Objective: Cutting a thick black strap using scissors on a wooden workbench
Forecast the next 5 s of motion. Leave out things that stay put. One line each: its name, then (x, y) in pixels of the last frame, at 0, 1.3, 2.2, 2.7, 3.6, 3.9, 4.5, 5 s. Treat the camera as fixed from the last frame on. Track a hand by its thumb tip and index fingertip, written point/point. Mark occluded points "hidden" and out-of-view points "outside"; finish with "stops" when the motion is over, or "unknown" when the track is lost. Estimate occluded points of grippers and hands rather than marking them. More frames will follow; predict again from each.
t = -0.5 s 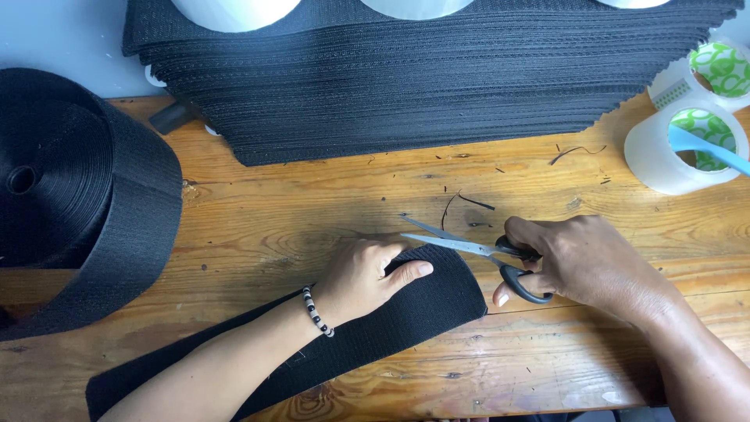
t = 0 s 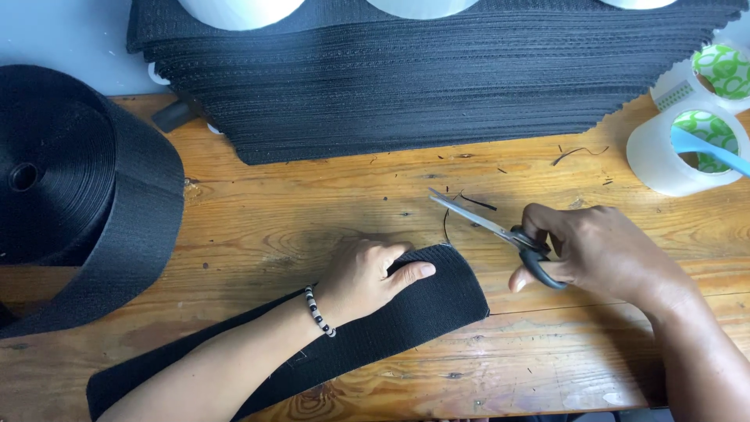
black-handled scissors: (506, 234) (491, 255) (494, 255) (495, 253) (486, 259) stops
left hand: (431, 270)/(395, 274) (430, 270)/(399, 271) (428, 269)/(382, 277) (429, 269)/(386, 277) (429, 269)/(386, 277) (430, 269)/(393, 274) (429, 268)/(411, 264) (429, 270)/(411, 264)
right hand: (517, 289)/(541, 251) (503, 307)/(528, 257) (503, 303)/(535, 259) (507, 305)/(526, 255) (496, 315)/(516, 255) (492, 319)/(519, 260) (495, 313)/(522, 258) (489, 311)/(516, 259)

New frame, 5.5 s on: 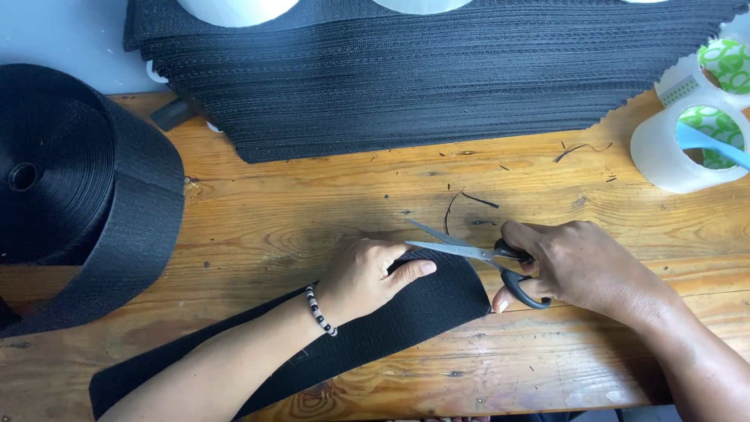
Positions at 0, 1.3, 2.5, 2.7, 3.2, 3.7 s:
black-handled scissors: (486, 254) (484, 255) (479, 254) (480, 254) (480, 258) (500, 238)
right hand: (497, 311)/(525, 255) (494, 312)/(524, 253) (490, 310)/(514, 245) (488, 309)/(517, 248) (492, 295)/(516, 260) (510, 292)/(523, 238)

